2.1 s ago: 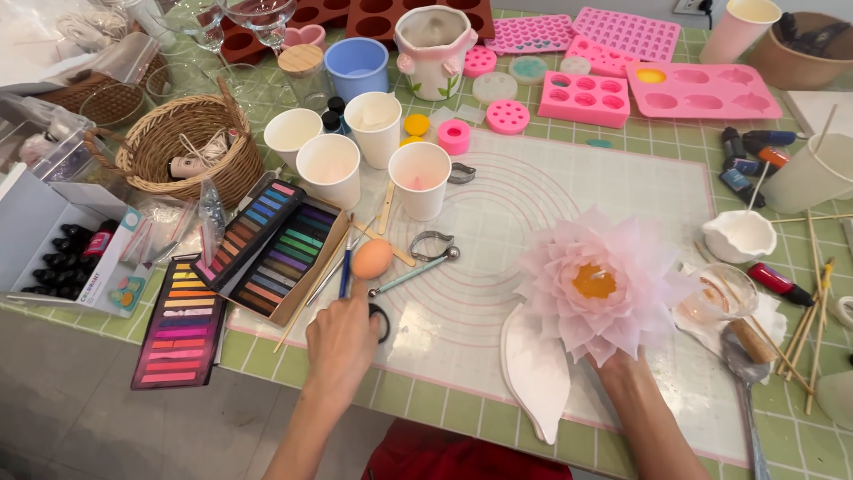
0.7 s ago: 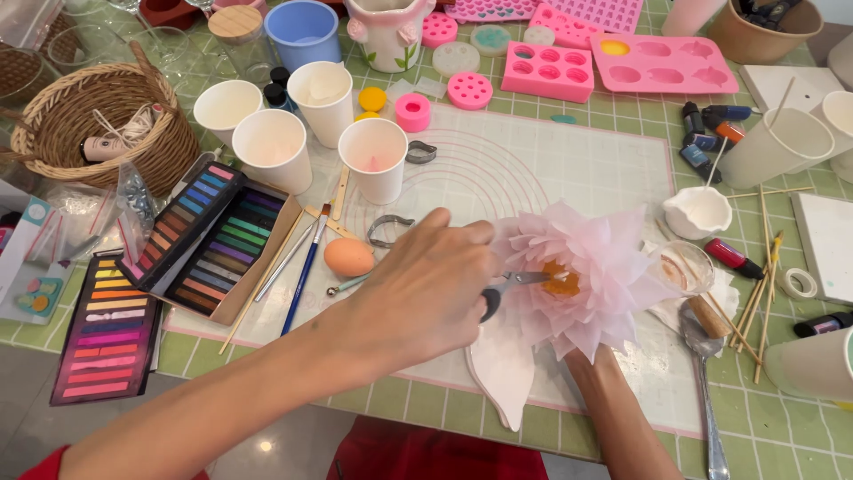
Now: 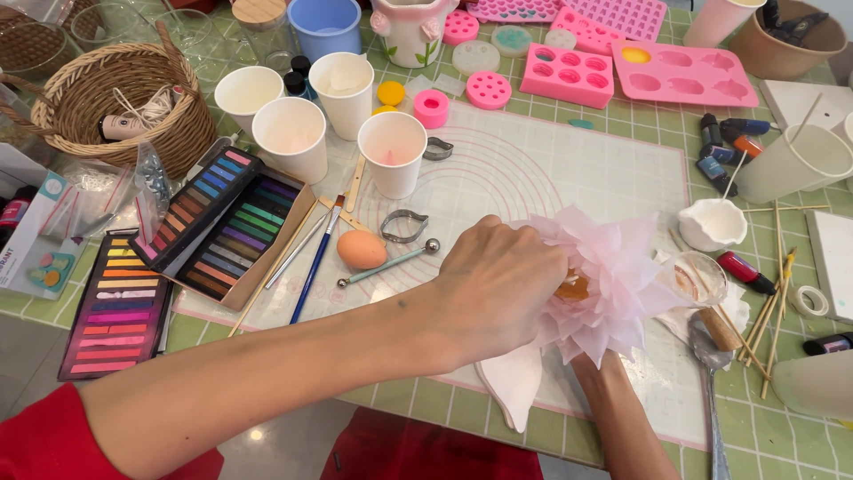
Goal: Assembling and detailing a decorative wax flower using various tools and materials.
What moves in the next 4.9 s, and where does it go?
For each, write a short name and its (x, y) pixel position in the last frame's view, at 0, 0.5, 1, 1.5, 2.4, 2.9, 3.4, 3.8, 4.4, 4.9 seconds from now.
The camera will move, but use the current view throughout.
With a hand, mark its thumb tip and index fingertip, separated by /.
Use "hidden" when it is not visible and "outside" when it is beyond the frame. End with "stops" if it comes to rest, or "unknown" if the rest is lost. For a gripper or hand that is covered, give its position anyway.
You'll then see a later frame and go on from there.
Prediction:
pink wax lotus flower: (593, 284) (595, 287) (594, 283) (601, 275) (591, 272) (603, 248) (610, 258) (625, 266) stops
black-handled scissors: hidden hidden (547, 302) (298, 302) (308, 289) (306, 304) (304, 328) stops
left hand: (537, 300)/(549, 276) (565, 318)/(550, 287) (511, 307)/(541, 270) (296, 325)/(282, 292) (281, 316)/(292, 296) (356, 281)/(359, 265) (615, 255)/(618, 244) (630, 264)/(629, 261) (619, 264)/(630, 268) (613, 258)/(639, 257)
right hand: (571, 266)/(566, 244) (547, 285)/(563, 256) (554, 278)/(556, 259) (621, 256)/(598, 235) (624, 244)/(584, 229) (633, 228)/(592, 240) (621, 247)/(600, 219) (627, 249)/(613, 220) (635, 247)/(621, 220) (632, 243)/(620, 216)

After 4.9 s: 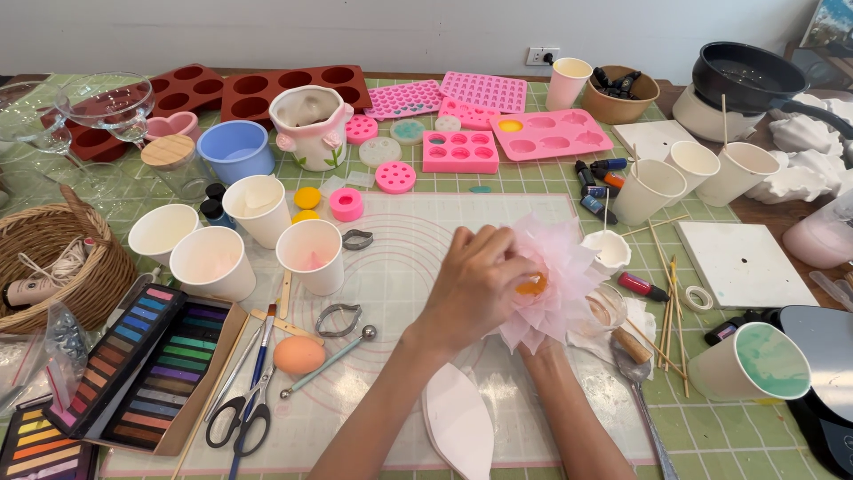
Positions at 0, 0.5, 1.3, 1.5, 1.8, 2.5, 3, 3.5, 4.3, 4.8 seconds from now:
pink wax lotus flower: (544, 284) (541, 289) (534, 281) (536, 281) (539, 278) (516, 268) (511, 263) (524, 268) (509, 284) (507, 287)
left hand: (516, 279)/(535, 273) (441, 251)/(446, 237) (441, 268)/(471, 272) (441, 267)/(475, 272) (434, 263)/(477, 268) (393, 245)/(453, 244) (398, 258)/(453, 249) (421, 261)/(441, 256) (490, 276)/(501, 267) (485, 279)/(501, 278)
right hand: (541, 263)/(524, 243) (557, 266)/(523, 255) (545, 266)/(522, 255) (546, 266)/(523, 254) (550, 269)/(531, 253) (538, 263)/(510, 245) (534, 269)/(514, 246) (552, 261)/(521, 242) (521, 272)/(499, 259) (524, 273)/(499, 259)

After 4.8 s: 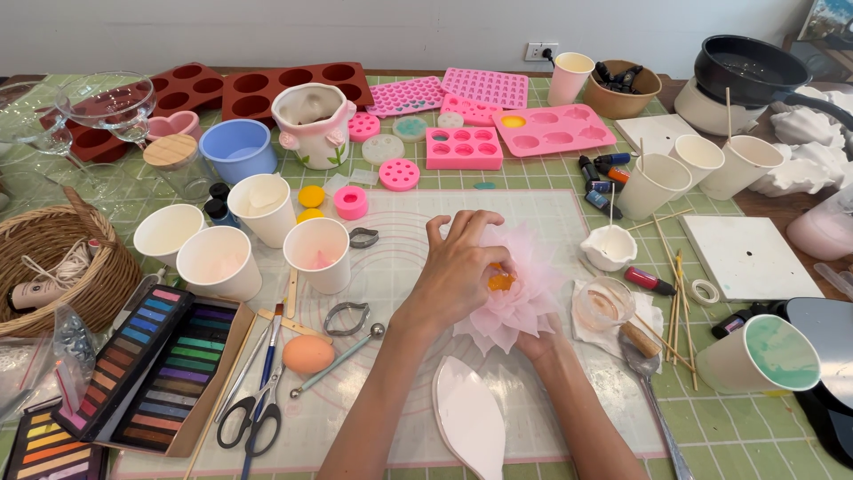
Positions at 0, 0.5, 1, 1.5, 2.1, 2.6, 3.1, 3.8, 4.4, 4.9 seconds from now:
pink wax lotus flower: (510, 284) (510, 285) (512, 287) (516, 286) (488, 233) (472, 214) (463, 220) (458, 197) stops
left hand: (489, 276)/(505, 275) (494, 278)/(505, 282) (494, 279)/(509, 278) (494, 269)/(508, 273) (409, 230)/(436, 228) (374, 208)/(416, 207) (391, 203)/(414, 207) (409, 202)/(387, 189) (419, 229)/(411, 221) (399, 229)/(407, 238)
right hand: (527, 270)/(502, 256) (524, 273)/(503, 262) (523, 273)/(501, 262) (524, 274)/(502, 262) (515, 226)/(489, 212) (506, 230)/(499, 215) (507, 236)/(503, 223) (512, 287)/(493, 260) (557, 320)/(550, 319) (532, 276)/(530, 277)

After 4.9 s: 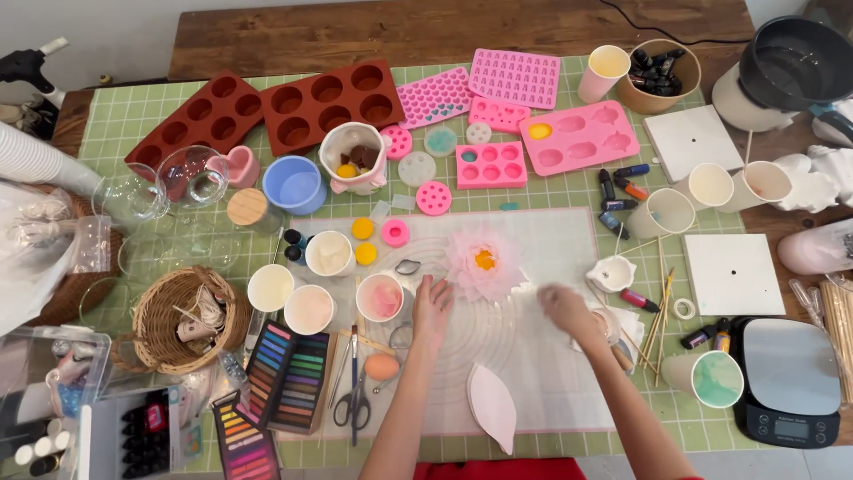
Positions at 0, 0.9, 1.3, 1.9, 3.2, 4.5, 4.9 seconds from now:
small glass cup with wooden handle: (602, 325) (602, 325) (602, 325) (602, 325) (582, 316) (543, 313) (532, 308)
left hand: (425, 279)/(432, 275) (410, 251)/(431, 251) (402, 284)/(425, 280) (403, 294)/(418, 290) (457, 332)/(451, 321) (488, 375)/(499, 355) (487, 370)/(495, 351)
right hand: (542, 303)/(541, 300) (542, 246)/(507, 251) (540, 276)/(503, 281) (533, 283)/(499, 288) (630, 327)/(643, 313) (581, 340)/(574, 342) (563, 347)/(553, 347)

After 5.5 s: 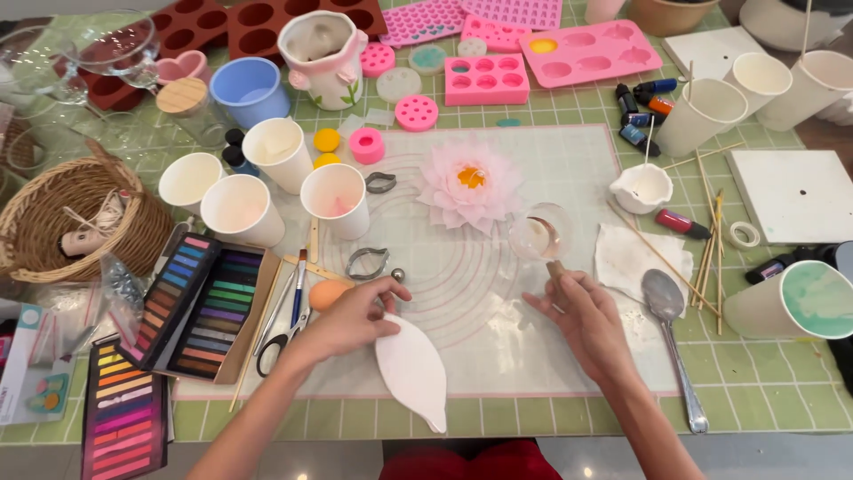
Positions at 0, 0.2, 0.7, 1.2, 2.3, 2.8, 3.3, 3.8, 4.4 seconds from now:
pink wax lotus flower: (469, 183) (469, 183) (469, 183) (450, 189) (445, 150) (454, 153) stops
small glass cup with wooden handle: (540, 232) (535, 241) (553, 241) (541, 241) (540, 237) (526, 223) (507, 217) (521, 204) (547, 193)
left hand: (397, 337)/(411, 307) (428, 279)/(425, 259) (415, 194)/(426, 204) (419, 182)/(417, 186) (430, 151)/(431, 144) (427, 162)/(426, 166) (395, 271)/(393, 244) (507, 300)/(494, 260) (574, 340)/(594, 322)
right hand: (570, 280)/(559, 287) (561, 289)/(548, 292) (568, 291)/(555, 293) (561, 285)/(546, 288) (557, 282)/(543, 281) (548, 266)/(536, 264) (535, 251)/(533, 248) (550, 238)/(539, 237) (582, 230)/(569, 229)

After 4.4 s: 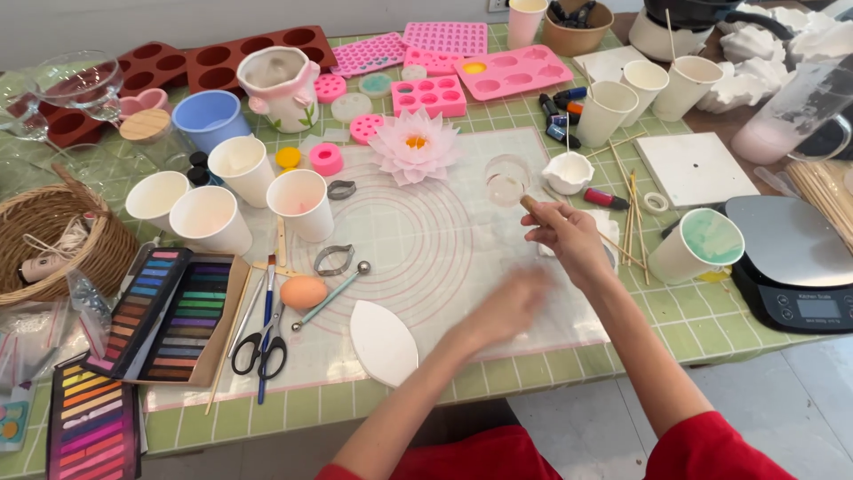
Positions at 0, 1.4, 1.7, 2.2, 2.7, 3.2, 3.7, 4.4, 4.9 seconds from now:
small glass cup with wooden handle: (507, 179) (578, 163) (560, 166) (462, 202) (443, 207) (449, 208) (467, 206) (445, 211) (445, 224)
metal spoon: hidden (590, 283) (501, 268) (347, 239) (350, 250) stops
left hand: (549, 317)/(565, 300) (601, 289)/(576, 255) (503, 272)/(491, 248) (350, 268)/(337, 239) (360, 280)/(349, 248) (358, 283)/(348, 250) (361, 289)/(347, 252) stops
right hand: (543, 206)/(530, 210) (619, 192)/(598, 192) (598, 198)/(581, 200) (493, 225)/(492, 225) (468, 229)/(473, 226) (470, 229)/(477, 225) (490, 230)/(496, 224) (469, 235)/(476, 228) (473, 250)/(480, 241)

